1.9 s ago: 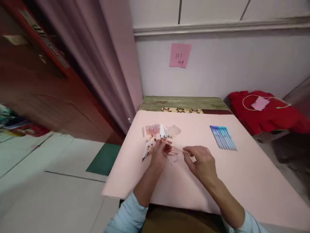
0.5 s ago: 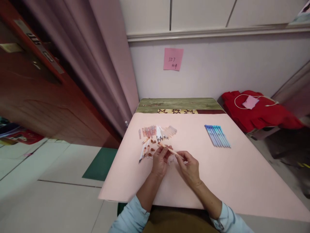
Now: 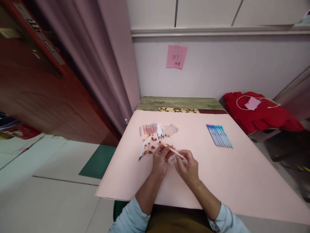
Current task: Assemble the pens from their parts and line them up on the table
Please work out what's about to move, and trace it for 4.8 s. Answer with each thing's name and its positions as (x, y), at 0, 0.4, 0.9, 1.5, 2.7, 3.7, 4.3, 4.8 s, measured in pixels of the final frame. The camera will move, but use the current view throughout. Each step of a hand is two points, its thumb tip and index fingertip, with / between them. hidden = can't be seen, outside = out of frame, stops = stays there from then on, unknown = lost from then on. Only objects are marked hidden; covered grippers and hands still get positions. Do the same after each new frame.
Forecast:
peach pen with brown end: (173, 151) (170, 146) (176, 137) (176, 140) (178, 143) (176, 145) (175, 142) (174, 143)
left hand: (169, 147)/(167, 146) (169, 144)/(169, 144) (179, 135)/(177, 135) (177, 137)/(175, 135) (180, 140)/(181, 141) (172, 137)/(173, 137) (154, 140)/(155, 140) (151, 146)/(153, 148)
right hand: (178, 157)/(179, 153) (178, 152)/(176, 154) (185, 145)/(181, 149) (182, 147)/(178, 151) (180, 150)/(179, 148) stops

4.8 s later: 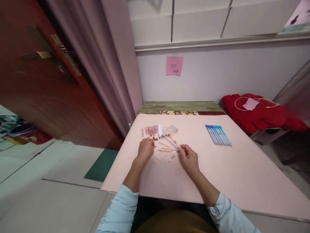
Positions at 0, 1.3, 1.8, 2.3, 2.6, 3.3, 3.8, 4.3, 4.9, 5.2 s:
peach pen with brown end: (174, 142) (172, 144) (171, 145) (170, 146) (172, 142) (208, 130) (206, 130) (208, 134) stops
left hand: (153, 147)/(154, 148) (161, 136)/(162, 134) (162, 137)/(163, 134) (162, 137)/(162, 133) (155, 137)/(158, 135) (159, 141)/(161, 140) (160, 142)/(161, 141) (155, 141)/(157, 140) (143, 141)/(143, 140) (134, 143)/(132, 142)
right hand: (180, 149)/(179, 149) (179, 150)/(178, 151) (177, 151)/(177, 151) (176, 152)/(176, 151) (178, 150)/(177, 149) (210, 136)/(210, 137) (210, 136)/(209, 137) (202, 134)/(203, 134) (184, 143)/(183, 144) (184, 143)/(183, 144)

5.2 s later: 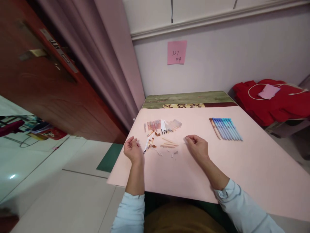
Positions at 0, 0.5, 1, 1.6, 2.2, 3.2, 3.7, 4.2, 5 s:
short peach pen grip with brown tip: (150, 135) (150, 135) (149, 133) (145, 131) (145, 135) (145, 137) (156, 140) (156, 142) (153, 138)
small clear plastic pen piece: (185, 140) (186, 140) (187, 140) (186, 139) (181, 143) (164, 145) (165, 142) (162, 144) (175, 144)
left hand: (135, 139)/(133, 138) (140, 140)/(139, 138) (149, 135)/(149, 134) (147, 131)/(146, 131) (149, 137)/(148, 133) (149, 137)/(149, 135) (160, 141)/(158, 138) (160, 142)/(161, 142) (153, 139)/(154, 137)
right hand: (187, 138)/(187, 139) (188, 139)/(188, 140) (190, 138)/(189, 139) (189, 138)/(189, 139) (184, 142)/(183, 142) (166, 145)/(167, 146) (166, 144)/(167, 142) (162, 145)/(164, 144) (176, 142)/(177, 145)

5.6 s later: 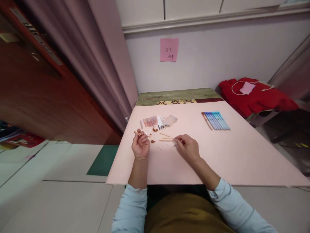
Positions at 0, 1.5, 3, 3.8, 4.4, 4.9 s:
short peach pen grip with brown tip: (139, 133) (149, 132) (157, 135) (158, 135) (147, 133) (148, 133)
small clear plastic pen piece: (174, 140) (184, 137) (161, 137) (162, 135) (174, 139) hidden
left hand: (138, 133)/(139, 130) (148, 133)/(150, 131) (158, 136)/(159, 134) (156, 135)/(157, 135) (147, 133)/(148, 133) (148, 133)/(149, 133)
right hand: (177, 140)/(176, 141) (187, 137)/(186, 136) (163, 137)/(164, 139) (164, 133)/(166, 138) (178, 137)/(178, 140) (174, 142)/(172, 144)

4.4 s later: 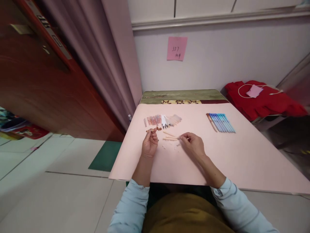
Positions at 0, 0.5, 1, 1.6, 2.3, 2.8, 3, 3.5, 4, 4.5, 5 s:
short peach pen grip with brown tip: (151, 131) (152, 130) (153, 131) (155, 131) (162, 134) (163, 134) (153, 131) (152, 131) (152, 131) (143, 131) (137, 135)
left hand: (151, 131)/(152, 130) (152, 130)/(153, 130) (153, 130)/(154, 130) (155, 131)/(156, 131) (162, 133)/(164, 136) (160, 132)/(162, 134) (152, 131)/(154, 131) (152, 131)/(152, 131) (151, 131)/(152, 131) (142, 130)/(143, 130) (136, 134)/(137, 135)
right hand: (182, 137)/(181, 140) (177, 142)/(175, 143) (173, 146)/(171, 147) (170, 143)/(170, 144) (167, 136)/(166, 136) (169, 134)/(169, 134) (180, 133)/(180, 133) (178, 139)/(176, 140) (177, 140)/(176, 141) (176, 139)/(175, 140) (158, 134)/(157, 135)

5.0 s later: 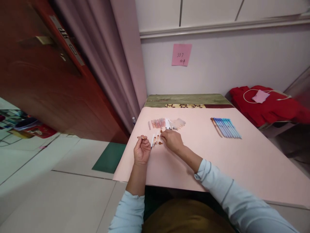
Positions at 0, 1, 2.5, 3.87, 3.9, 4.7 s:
short peach pen grip with brown tip: (142, 137) (142, 138) (154, 139) (149, 135) (150, 135) (156, 133)
white pen refill: (152, 140) (152, 138) (196, 140) (159, 139) (160, 139) (167, 139)
peach pen barrel: (174, 143) (174, 143) (174, 143) (178, 145) (179, 146) (179, 151)
left hand: (141, 137)/(142, 137) (142, 137)/(143, 138) (154, 138)/(157, 137) (150, 134)/(152, 133) (150, 134)/(152, 132) (158, 132)/(158, 133)
right hand: (162, 137)/(162, 138) (156, 138)/(159, 138) (187, 138)/(188, 138) (185, 149)/(184, 147) (186, 150)/(184, 148) (186, 157)/(183, 156)

